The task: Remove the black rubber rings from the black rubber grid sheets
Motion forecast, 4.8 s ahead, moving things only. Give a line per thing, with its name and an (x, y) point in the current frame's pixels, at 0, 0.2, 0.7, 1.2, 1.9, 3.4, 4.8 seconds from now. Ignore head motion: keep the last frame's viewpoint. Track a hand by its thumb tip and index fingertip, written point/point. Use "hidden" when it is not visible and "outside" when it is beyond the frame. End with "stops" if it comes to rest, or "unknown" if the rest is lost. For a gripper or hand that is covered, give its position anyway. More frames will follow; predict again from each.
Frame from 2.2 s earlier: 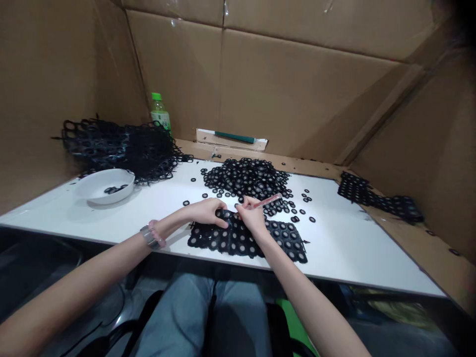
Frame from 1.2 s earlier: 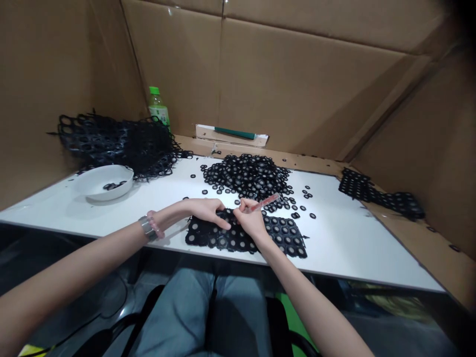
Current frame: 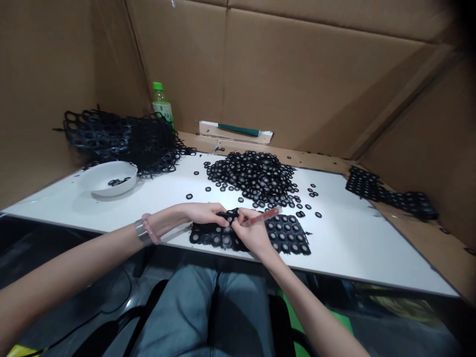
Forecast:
black rubber grid sheet: (241, 242) (244, 240) (239, 239) (233, 223) (245, 223) (242, 231) (241, 233)
pink pen: (259, 219) (269, 214) (266, 220) (259, 228) (275, 197) (265, 196) (271, 203)
left hand: (228, 227)/(226, 228) (232, 228)/(230, 230) (228, 240)/(229, 233) (225, 239)/(229, 230) (237, 205)/(233, 207) (227, 221)/(223, 214) (223, 232)/(219, 228)
right hand: (237, 222)/(245, 228) (242, 217)/(252, 222) (240, 226)/(248, 231) (234, 228)/(243, 235) (251, 190)/(258, 201) (240, 202)/(248, 206) (245, 205)/(255, 210)

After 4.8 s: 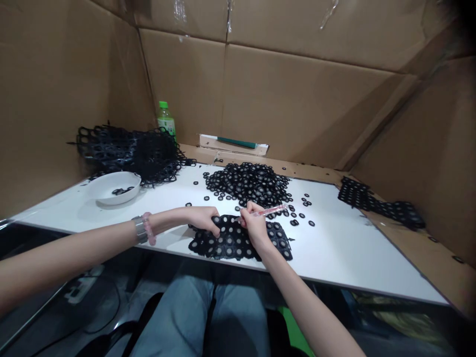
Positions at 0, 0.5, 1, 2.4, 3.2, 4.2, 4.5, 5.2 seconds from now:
black rubber grid sheet: (238, 240) (232, 244) (227, 245) (225, 228) (231, 225) (223, 248) stops
pink pen: (266, 211) (257, 221) (250, 229) (251, 220) (260, 213) (253, 208) (250, 209) (258, 213)
left hand: (220, 239)/(217, 235) (219, 240)/(214, 233) (220, 238)/(219, 238) (220, 232)/(222, 226) (228, 214)/(226, 214) (222, 227)/(214, 232) (223, 227)/(215, 232) (223, 234)/(219, 229)
right hand: (241, 213)/(251, 217) (233, 229)/(241, 233) (230, 230)/(237, 236) (229, 223)/(236, 228) (235, 223)/(248, 224) (230, 216)/(238, 218) (229, 218)/(235, 221) (235, 221)/(242, 224)

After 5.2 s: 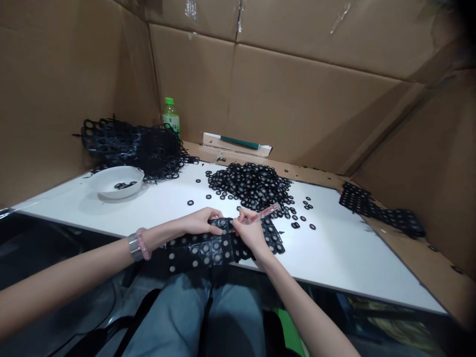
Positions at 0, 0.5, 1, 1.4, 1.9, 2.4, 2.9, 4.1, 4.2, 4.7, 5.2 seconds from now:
black rubber grid sheet: (220, 247) (221, 247) (222, 244) (222, 249) (219, 238) (217, 239) (216, 237) (214, 241) (214, 241) (212, 230) (215, 230)
pink pen: (260, 214) (256, 216) (252, 221) (267, 217) (259, 215) (258, 217) (262, 216) (255, 221) (253, 223) (262, 217) (258, 202)
left hand: (224, 234)/(220, 228) (225, 234)/(221, 228) (227, 230)/(223, 226) (228, 247)/(218, 232) (226, 232)/(212, 223) (225, 233)/(212, 227) (227, 226)/(218, 227) (226, 237)/(228, 229) (226, 238)/(227, 229) (228, 209)/(220, 215) (226, 216)/(217, 220)
right hand: (236, 221)/(243, 225) (233, 224)/(240, 229) (233, 225)/(239, 230) (241, 218)/(250, 222) (235, 221)/(243, 226) (233, 223)/(241, 227) (234, 221)/(243, 225) (232, 225)/(241, 232) (232, 227)/(240, 233) (234, 223)/(244, 228) (237, 198)/(245, 205)

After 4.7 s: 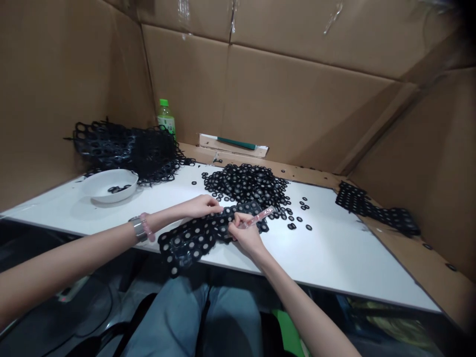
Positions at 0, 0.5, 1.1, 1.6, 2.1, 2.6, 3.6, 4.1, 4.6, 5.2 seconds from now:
pink pen: (257, 218) (253, 203) (245, 200) (240, 202) (252, 205) (245, 207) (252, 207) (247, 211) (254, 208) (251, 209)
left hand: (223, 211)/(215, 217) (222, 218)/(212, 222) (217, 214)/(213, 218) (217, 213)/(215, 219) (220, 221)/(213, 214) (219, 220)/(217, 214) (220, 231)/(212, 226) (221, 229)/(211, 224) (223, 224)/(216, 221) (221, 233)/(218, 226)
right hand: (229, 225)/(239, 230) (232, 200)/(240, 207) (225, 208)/(231, 210) (223, 209)/(229, 213) (230, 210)/(237, 215) (226, 213)/(233, 217) (230, 216)/(238, 220) (226, 217)/(235, 222) (229, 213)/(238, 216) (227, 218)/(237, 221)

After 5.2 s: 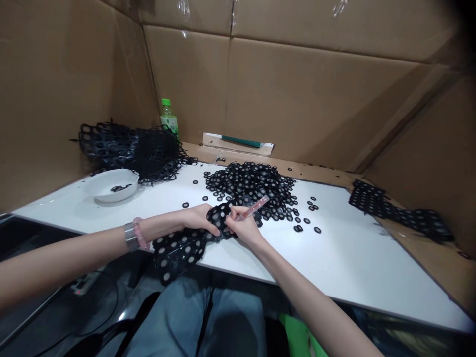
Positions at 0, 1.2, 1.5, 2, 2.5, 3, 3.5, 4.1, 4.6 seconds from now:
black rubber grid sheet: (202, 237) (200, 234) (199, 237) (197, 244) (194, 243) (193, 245) stops
pink pen: (252, 209) (265, 210) (334, 228) (281, 216) (235, 206) (230, 208) (244, 207) (234, 215) (251, 216)
left hand: (220, 235)/(219, 227) (223, 209)/(211, 214) (224, 211)/(211, 215) (202, 227)/(194, 228) (202, 219)/(196, 228) (200, 220)/(196, 228) (203, 229)/(199, 224) (203, 229)/(201, 222) (205, 233)/(205, 224)
right hand: (227, 218)/(237, 222) (234, 209)/(246, 218) (298, 203)/(310, 222) (246, 199)/(258, 215) (211, 213)/(217, 216) (209, 215)/(214, 219) (217, 211)/(223, 216) (212, 221)/(217, 227) (223, 213)/(230, 219)

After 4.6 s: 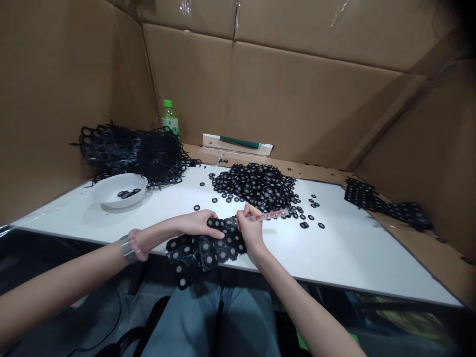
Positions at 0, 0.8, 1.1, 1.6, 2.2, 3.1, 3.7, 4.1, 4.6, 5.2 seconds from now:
black rubber grid sheet: (210, 248) (211, 243) (209, 246) (212, 251) (211, 251) (210, 246) (208, 249) (209, 250) (212, 239) (278, 272)
pink pen: (266, 215) (268, 212) (257, 216) (258, 216) (249, 223) (252, 218) (255, 216) (249, 223) (268, 218) (420, 241)
left hand: (223, 234)/(219, 226) (225, 229)/(222, 217) (220, 240)/(221, 218) (221, 242)/(229, 214) (220, 242)/(226, 218) (225, 243)/(219, 236) (225, 242)/(218, 240) (228, 244)/(219, 242) (230, 214)/(220, 219) (265, 239)/(254, 242)
right hand: (239, 214)/(247, 220) (240, 207)/(248, 215) (232, 223)/(241, 229) (234, 225)/(242, 229) (231, 230)/(240, 234) unknown

